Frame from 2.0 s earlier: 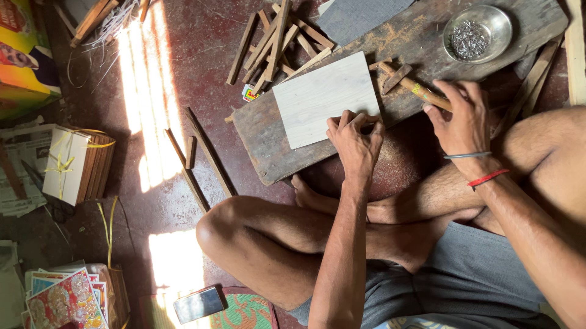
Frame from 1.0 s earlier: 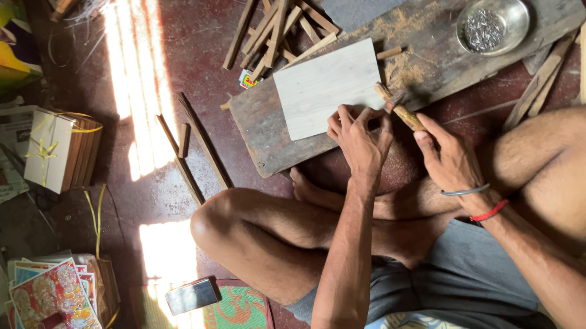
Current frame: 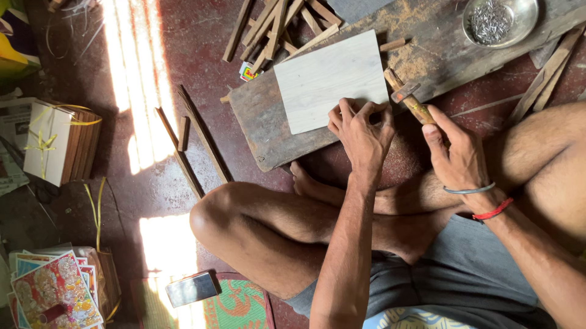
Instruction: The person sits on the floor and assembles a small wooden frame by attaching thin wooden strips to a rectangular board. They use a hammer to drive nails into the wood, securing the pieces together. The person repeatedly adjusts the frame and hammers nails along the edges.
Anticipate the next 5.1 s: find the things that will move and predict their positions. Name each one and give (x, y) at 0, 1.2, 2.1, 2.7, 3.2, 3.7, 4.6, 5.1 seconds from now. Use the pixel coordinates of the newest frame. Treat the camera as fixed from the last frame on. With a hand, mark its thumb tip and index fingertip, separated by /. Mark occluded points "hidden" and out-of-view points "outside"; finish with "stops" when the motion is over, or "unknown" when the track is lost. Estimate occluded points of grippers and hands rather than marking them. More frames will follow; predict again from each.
wooden-handled hammer: (417, 108) (419, 106) (436, 105) (416, 113) (407, 110) (422, 104) (431, 93) (406, 109)
left hand: (390, 113)/(376, 109) (391, 112)/(379, 110) (382, 116)/(381, 108) (365, 131)/(375, 111) (360, 132)/(376, 104) stops
right hand: (424, 127)/(429, 105) (427, 125)/(432, 105) (444, 127)/(449, 106) (424, 134)/(427, 110) (411, 130)/(415, 107) (422, 126)/(431, 102) (424, 126)/(430, 105) (410, 127)/(414, 103)

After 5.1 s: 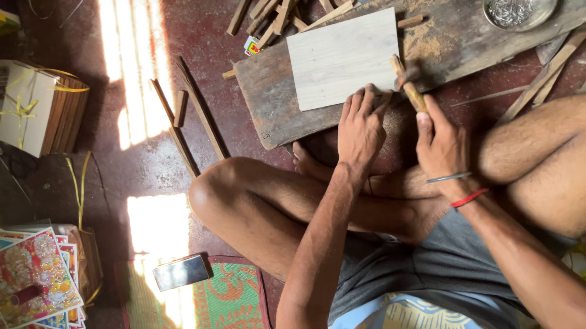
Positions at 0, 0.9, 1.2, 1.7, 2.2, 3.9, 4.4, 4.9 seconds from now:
wooden-handled hammer: (414, 95) (426, 89) (427, 88) (460, 57) (458, 52) stops
pale rectangular board: (344, 58) (345, 56) (346, 57) (347, 62) (350, 57) (355, 52) stops
left hand: (368, 116)/(387, 87) (370, 120)/(385, 91) (371, 122)/(386, 92) (337, 112)/(331, 93) (306, 108)/(295, 90) (317, 107)/(306, 92) stops
right hand: (422, 110)/(427, 86) (433, 109)/(440, 87) (435, 113)/(439, 92) (462, 77)/(472, 53) (409, 89)/(406, 77) (518, 10)/(514, 5) unknown

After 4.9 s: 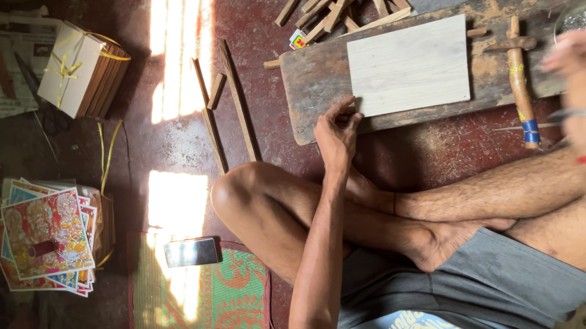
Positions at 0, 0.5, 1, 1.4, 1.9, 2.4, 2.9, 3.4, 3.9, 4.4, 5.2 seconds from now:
small metal nail: hidden (379, 101) (368, 106) (362, 111) (363, 113) (362, 113) hidden hidden hidden hidden hidden
left hand: (359, 115)/(350, 97) (352, 120)/(345, 105) (354, 120)/(353, 108) (361, 121)/(357, 108) (361, 121)/(358, 111) (359, 120)/(357, 112) (362, 118)/(358, 114) (367, 120)/(362, 117) (367, 120)/(363, 115) (362, 116)/(357, 114) (360, 120)/(357, 112)
right hand: (539, 72)/(539, 64) (383, 105)/(381, 98) (372, 110)/(369, 100) (366, 112)/(360, 94) (365, 109)/(367, 84) (366, 110)/(367, 84) (510, 51)/(508, 55) outside/(585, 47) (566, 49)/(563, 50) (411, 96)/(405, 96) (368, 109)/(368, 88)

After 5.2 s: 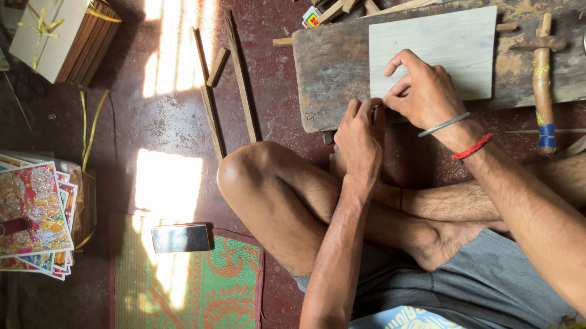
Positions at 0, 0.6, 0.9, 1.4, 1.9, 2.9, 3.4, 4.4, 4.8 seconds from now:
right hand: (388, 97)/(391, 74) (395, 97)/(397, 77) (433, 80)/(437, 66) (439, 110)/(444, 95) (429, 105)/(432, 94) (429, 106)/(431, 95) (429, 106)/(431, 94) (431, 106)/(433, 94) (454, 98)/(455, 91)

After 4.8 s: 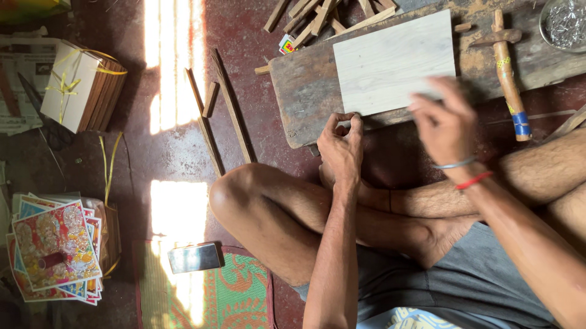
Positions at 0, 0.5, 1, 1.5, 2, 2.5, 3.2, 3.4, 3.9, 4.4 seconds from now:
wooden-handled hammer: (506, 75) (506, 75) (506, 75) (506, 75) (510, 67) (375, 116) (359, 121) (357, 123) (356, 117) (354, 117)
right hand: (419, 102)/(418, 95) (482, 95)/(483, 90) (461, 104)/(460, 98) (485, 92)/(486, 82) (511, 83)/(521, 69) (392, 126)/(392, 106) (383, 128)/(381, 107) (382, 127)/(379, 107) stops

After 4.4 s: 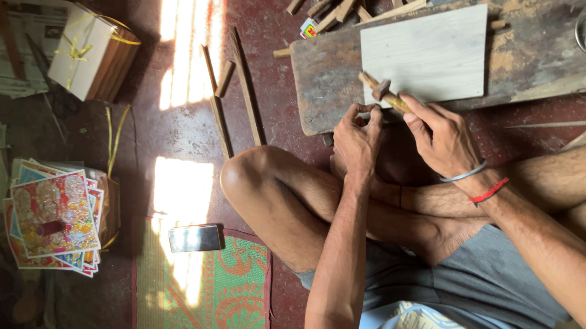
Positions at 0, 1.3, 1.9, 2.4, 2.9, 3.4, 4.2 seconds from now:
wooden-handled hammer: (396, 101) (400, 100) (401, 101) (397, 103) (398, 99) (417, 101) (415, 110)
right hand: (405, 118)/(401, 96) (410, 117)/(406, 95) (412, 116)/(407, 94) (410, 117)/(406, 96) (410, 117)/(405, 97) (430, 117)/(428, 96) (424, 124)/(426, 105)

